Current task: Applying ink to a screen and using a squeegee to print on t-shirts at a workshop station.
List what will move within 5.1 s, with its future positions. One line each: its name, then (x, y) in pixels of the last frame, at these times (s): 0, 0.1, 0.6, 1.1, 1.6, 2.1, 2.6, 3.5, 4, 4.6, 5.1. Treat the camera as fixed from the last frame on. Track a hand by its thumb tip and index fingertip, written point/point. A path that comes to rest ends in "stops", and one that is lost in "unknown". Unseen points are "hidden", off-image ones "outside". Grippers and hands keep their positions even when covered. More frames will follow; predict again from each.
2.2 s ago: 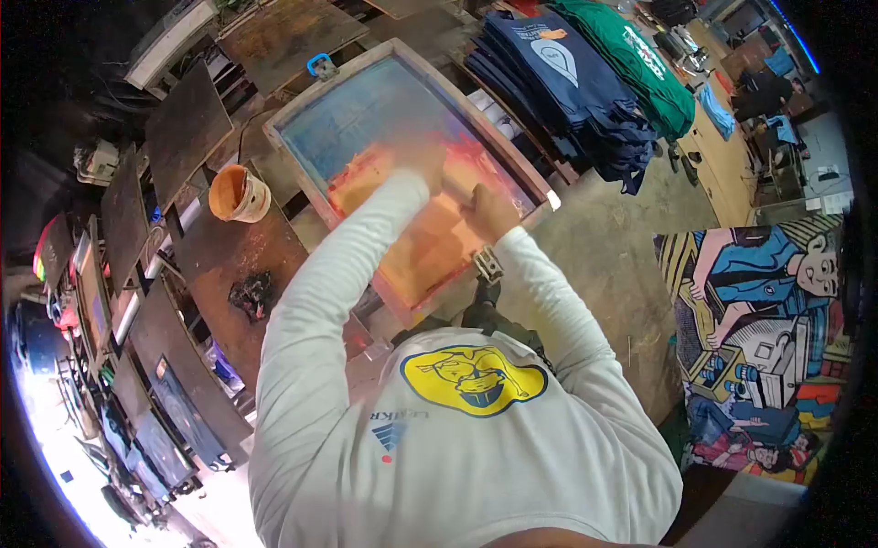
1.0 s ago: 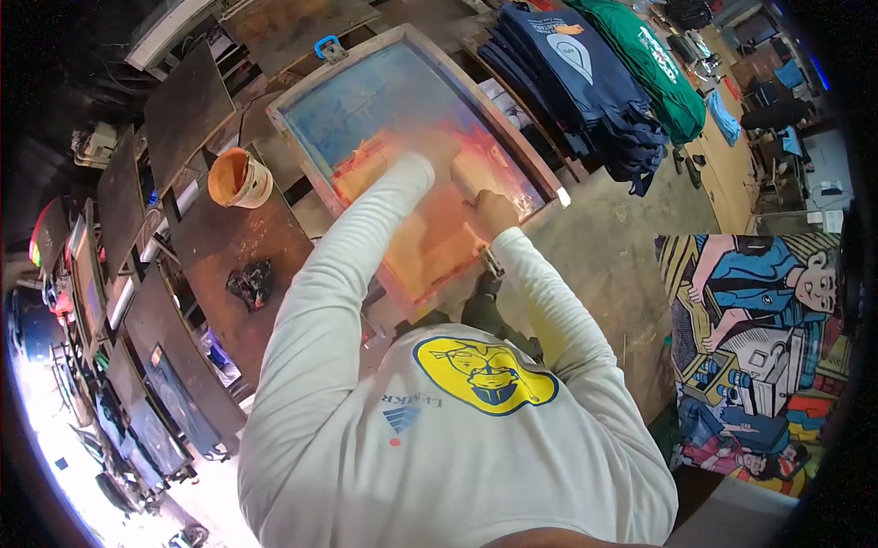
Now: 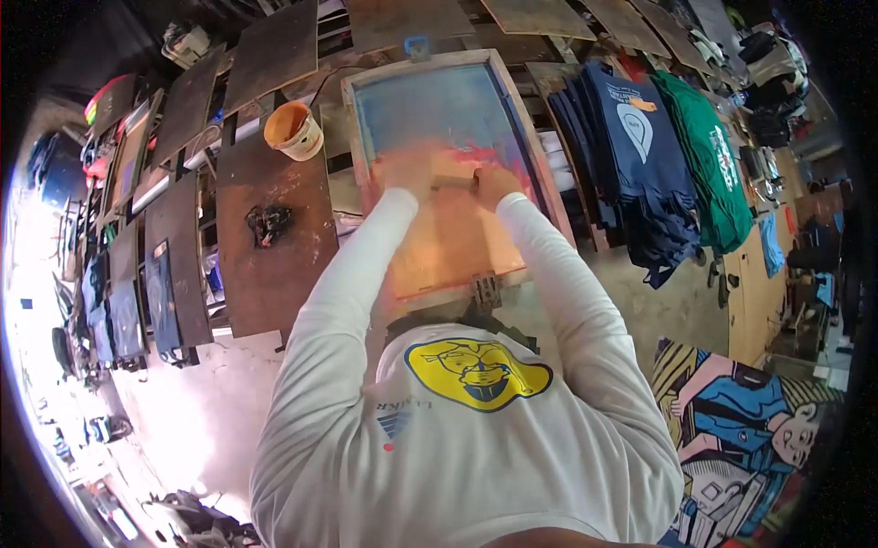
wooden squeegee: (454, 181) (448, 200) (435, 176) (438, 197) (425, 165) (425, 174) (421, 164) (440, 242) (439, 243) (414, 164) (426, 173)
left hand: (434, 178)/(432, 155) (431, 205)/(422, 182) (416, 182)/(399, 169) (419, 199)/(404, 177) (415, 179)/(396, 156) (411, 187)/(395, 179) (402, 178)/(388, 170) (424, 255)/(406, 246) (423, 261)/(404, 249) (404, 177)/(388, 169) (405, 188)/(391, 175)
right hand: (470, 187)/(480, 183) (470, 203)/(478, 197) (454, 177)/(457, 173) (459, 190)/(463, 182) (451, 169)/(452, 165) (448, 170)/(456, 170) (446, 164)/(450, 162) (466, 238)/(469, 231) (464, 241)/(467, 232) (436, 162)/(439, 162) (453, 174)/(456, 173)

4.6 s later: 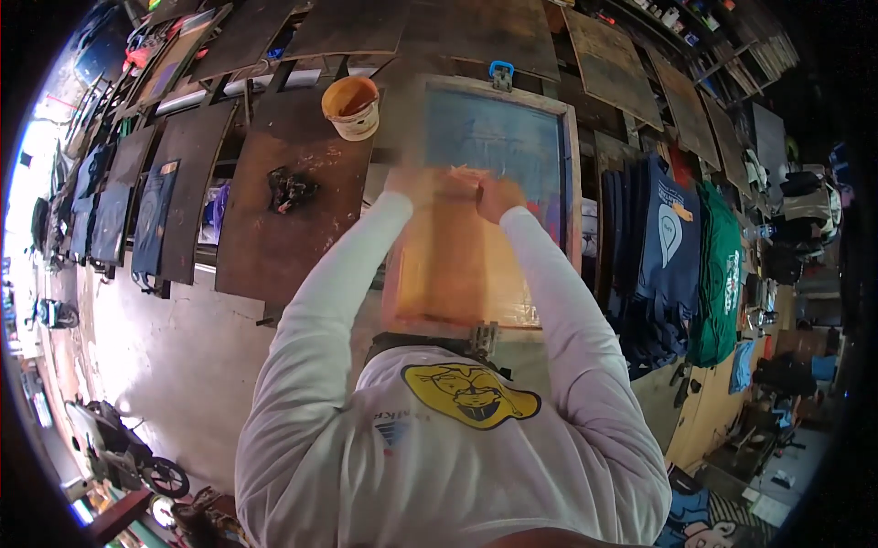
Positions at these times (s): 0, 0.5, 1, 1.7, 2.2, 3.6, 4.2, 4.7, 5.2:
wooden squeegee: (458, 189) (466, 203) (457, 243) (452, 284) (455, 280) (450, 210) (451, 210) (445, 188) (460, 266)
left hand: (444, 198)/(430, 183) (441, 210)/(432, 191) (440, 251)/(425, 230) (443, 293)/(422, 277) (443, 291)/(422, 273) (449, 244)/(435, 237) (450, 245)/(436, 237) (433, 220)/(422, 204) (428, 275)/(427, 258)
right hand: (481, 196)/(483, 196) (492, 214)/(494, 214) (481, 247)/(486, 245) (478, 281)/(483, 272) (480, 278)/(484, 268) (465, 182)/(458, 183) (472, 191)/(462, 191) (458, 173)/(454, 170) (490, 269)/(494, 265)

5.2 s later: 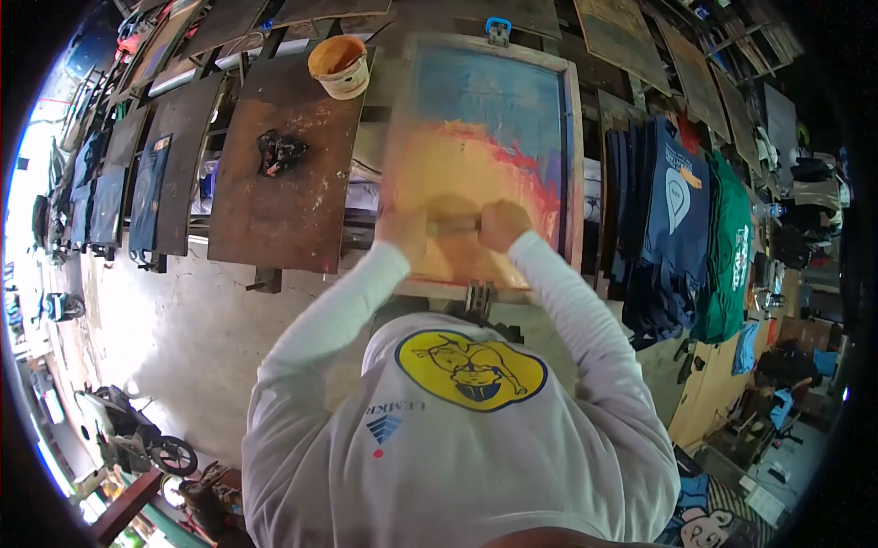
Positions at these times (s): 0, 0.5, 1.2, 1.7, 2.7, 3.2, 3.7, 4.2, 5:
wooden squeegee: (454, 223) (455, 211) (454, 236) (455, 242) (512, 230) (524, 297) (547, 262) (520, 214) (448, 221)
left hand: (421, 233)/(419, 215) (425, 208)/(422, 195) (429, 236)/(428, 217) (419, 240)/(416, 226) (378, 238)/(375, 233) (367, 287)/(367, 284) (441, 257)/(437, 256) (537, 156)/(540, 137) (486, 159)/(480, 175)
right hand: (486, 227)/(491, 223) (474, 221)/(483, 213) (481, 248)/(489, 241) (482, 252)/(492, 244) (488, 277)/(492, 283) (487, 333)/(495, 341) (520, 298)/(521, 307) (498, 246)/(514, 252) (438, 252)/(454, 261)

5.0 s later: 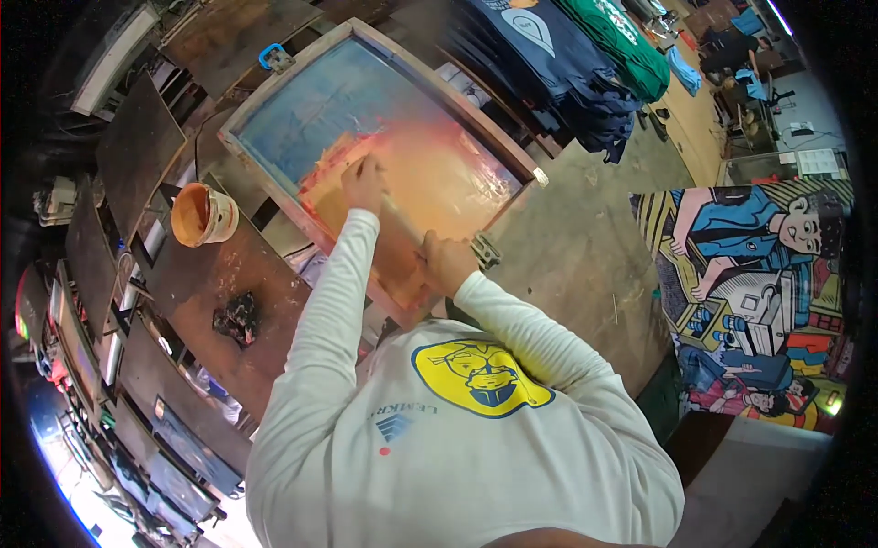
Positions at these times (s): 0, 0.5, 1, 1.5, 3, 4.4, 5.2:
wooden squeegee: (399, 226) (461, 160) (395, 220) (467, 157) (462, 163) (387, 221) (379, 227)
left hand: (373, 155)/(381, 170) (440, 93)/(442, 113) (361, 158)/(367, 177) (438, 99)/(438, 114) (439, 110)/(439, 122) (347, 153)/(358, 173) (326, 172)/(337, 178)
right hand: (418, 254)/(435, 247) (469, 195)/(485, 191) (420, 254)/(433, 244) (477, 191)/(491, 187) (475, 194)/(489, 196) (415, 248)/(423, 247) (410, 248)/(417, 245)

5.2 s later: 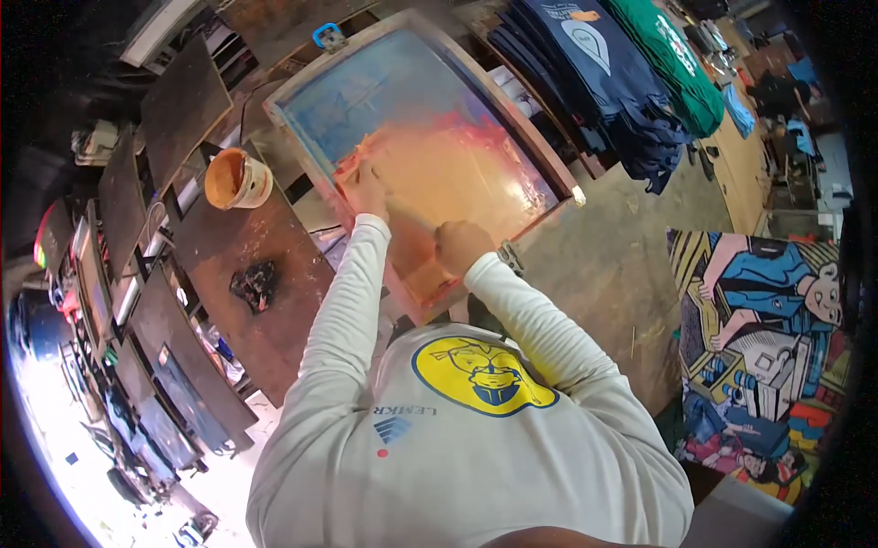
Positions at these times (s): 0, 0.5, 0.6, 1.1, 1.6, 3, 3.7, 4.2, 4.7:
wooden squeegee: (409, 219) (456, 191) (459, 188) (387, 173) (393, 184) (376, 161) (419, 234) (366, 151) (396, 195)
left hand: (365, 156)/(375, 164) (271, 207)/(322, 139) (300, 196)/(342, 137) (374, 194)/(359, 175) (389, 202)/(379, 193) (382, 178)/(368, 171) (418, 248)/(406, 231) (364, 167)/(351, 159) (393, 213)/(382, 192)
right hand: (436, 245)/(444, 244) (480, 214)/(492, 221) (482, 212)/(487, 217) (413, 182)/(417, 160) (413, 183)/(410, 177) (387, 160)/(386, 154) (437, 233)/(434, 221) (381, 147)/(380, 142) (416, 192)/(410, 187)

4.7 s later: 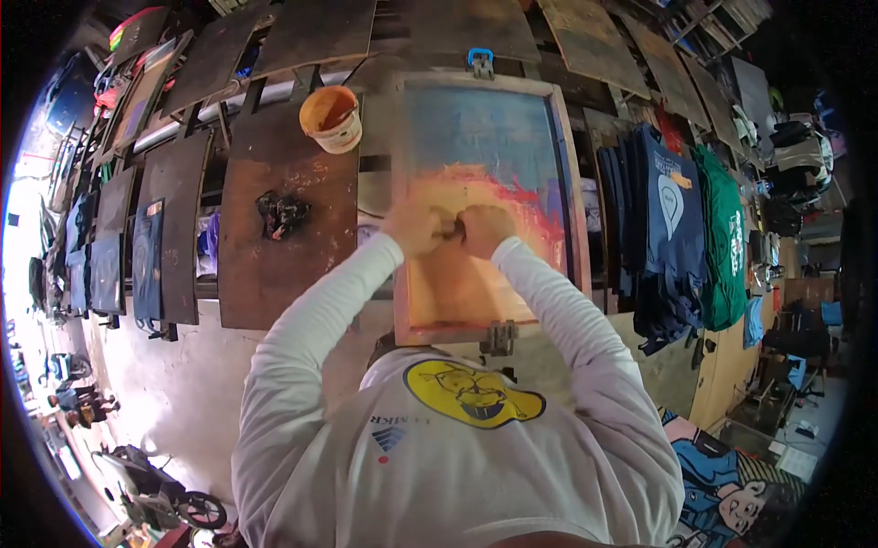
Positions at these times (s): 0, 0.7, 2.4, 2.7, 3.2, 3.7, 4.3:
wooden squeegee: (451, 227) (452, 273) (435, 261) (449, 259) (473, 264) (463, 273) (487, 270)
left hand: (440, 240)/(442, 217) (441, 283)/(435, 266) (444, 288)/(431, 274) (457, 287)/(445, 274) (479, 291)/(468, 278) (460, 300)/(450, 286) (451, 358)/(431, 355)
right hand: (467, 236)/(465, 229) (470, 278)/(466, 270) (437, 253)/(433, 251) (455, 252)/(447, 254) (477, 257)/(472, 258) (467, 262)/(462, 260) (511, 274)/(507, 268)

